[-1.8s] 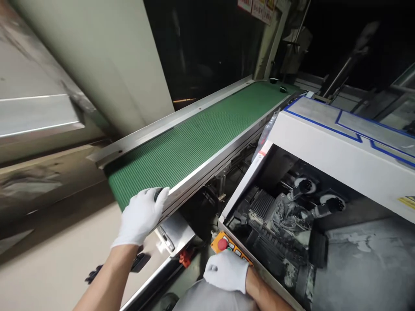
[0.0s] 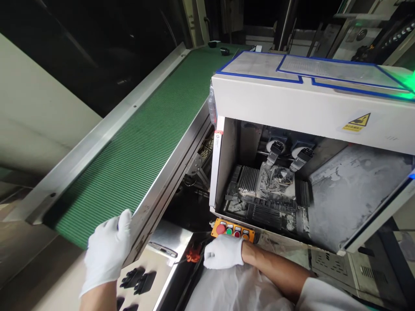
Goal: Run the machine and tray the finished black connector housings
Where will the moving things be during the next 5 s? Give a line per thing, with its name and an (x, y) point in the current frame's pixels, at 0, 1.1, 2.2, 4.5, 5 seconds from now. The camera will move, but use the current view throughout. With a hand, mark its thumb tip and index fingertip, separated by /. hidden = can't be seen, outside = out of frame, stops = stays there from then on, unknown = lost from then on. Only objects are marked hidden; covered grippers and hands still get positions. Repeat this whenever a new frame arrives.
black connector housing: (272, 158) (272, 158) (272, 158) (198, 222) (143, 286)
left hand: (126, 212)/(127, 225) (126, 212)/(126, 217) (204, 238)/(203, 234) (174, 209)/(213, 205) (138, 296)/(162, 286)
right hand: (202, 268)/(207, 259) (202, 273)/(208, 270) (231, 268)/(234, 271) unknown

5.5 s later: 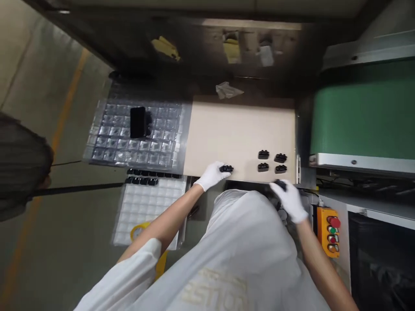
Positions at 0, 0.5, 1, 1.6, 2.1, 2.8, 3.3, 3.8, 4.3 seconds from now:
black connector housing: (226, 168) (205, 156) (202, 157) (202, 157) hidden hidden hidden hidden hidden
black connector housing: (263, 167) (263, 167) (264, 168) (271, 201) outside outside hidden hidden outside
black connector housing: (281, 169) (281, 169) (278, 169) (331, 243) outside outside hidden hidden outside
left hand: (233, 174)/(230, 171) (205, 161)/(207, 156) (259, 174)/(263, 162) (284, 200)/(286, 198) outside outside outside outside outside

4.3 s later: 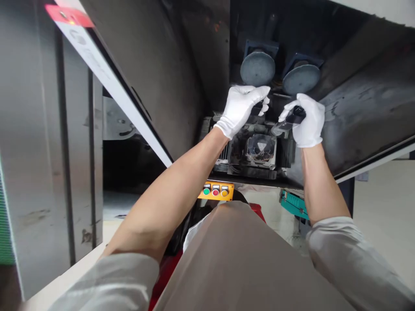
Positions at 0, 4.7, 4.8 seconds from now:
right hand: (302, 91)/(288, 110) outside/(181, 295) outside/(183, 297)

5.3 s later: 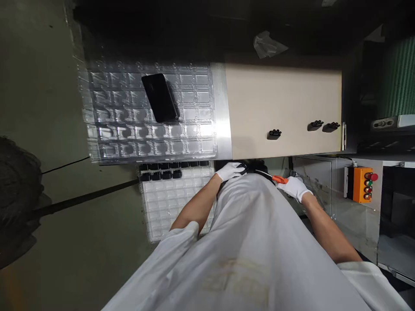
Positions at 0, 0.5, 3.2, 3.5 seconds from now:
black connector housing: (274, 135) (274, 135) (276, 131) (263, 159)
orange air blow gun: (279, 179) (275, 170) hidden (296, 172)
left hand: (246, 170)/(245, 168) (243, 173)/(243, 165) (277, 138)/(280, 128) (268, 164)/(261, 157)
right hand: (276, 185)/(282, 188) (274, 177)/(281, 177) unknown

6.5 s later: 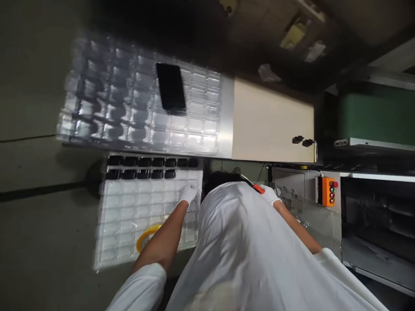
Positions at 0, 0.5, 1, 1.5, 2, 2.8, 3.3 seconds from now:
orange air blow gun: hidden (310, 179) (306, 170) stops
left hand: (200, 182)/(197, 183) (213, 179)/(211, 182) (267, 160)/(263, 167) (346, 125)/(347, 136) (383, 122)/(373, 126) (327, 155)/(312, 153) (323, 157)/(308, 156)

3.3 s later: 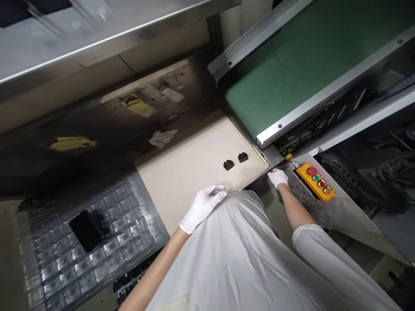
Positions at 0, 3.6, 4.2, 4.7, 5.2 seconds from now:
orange air blow gun: (272, 171) (282, 205) (270, 223) (257, 213) (258, 208)
left hand: (227, 192)/(225, 191) (295, 223)/(296, 209) (246, 198)/(248, 203) unknown
right hand: (268, 172)/(270, 174) (277, 208)/(278, 195) (274, 230)/(277, 228) (263, 217)/(268, 214) (261, 213)/(267, 211)

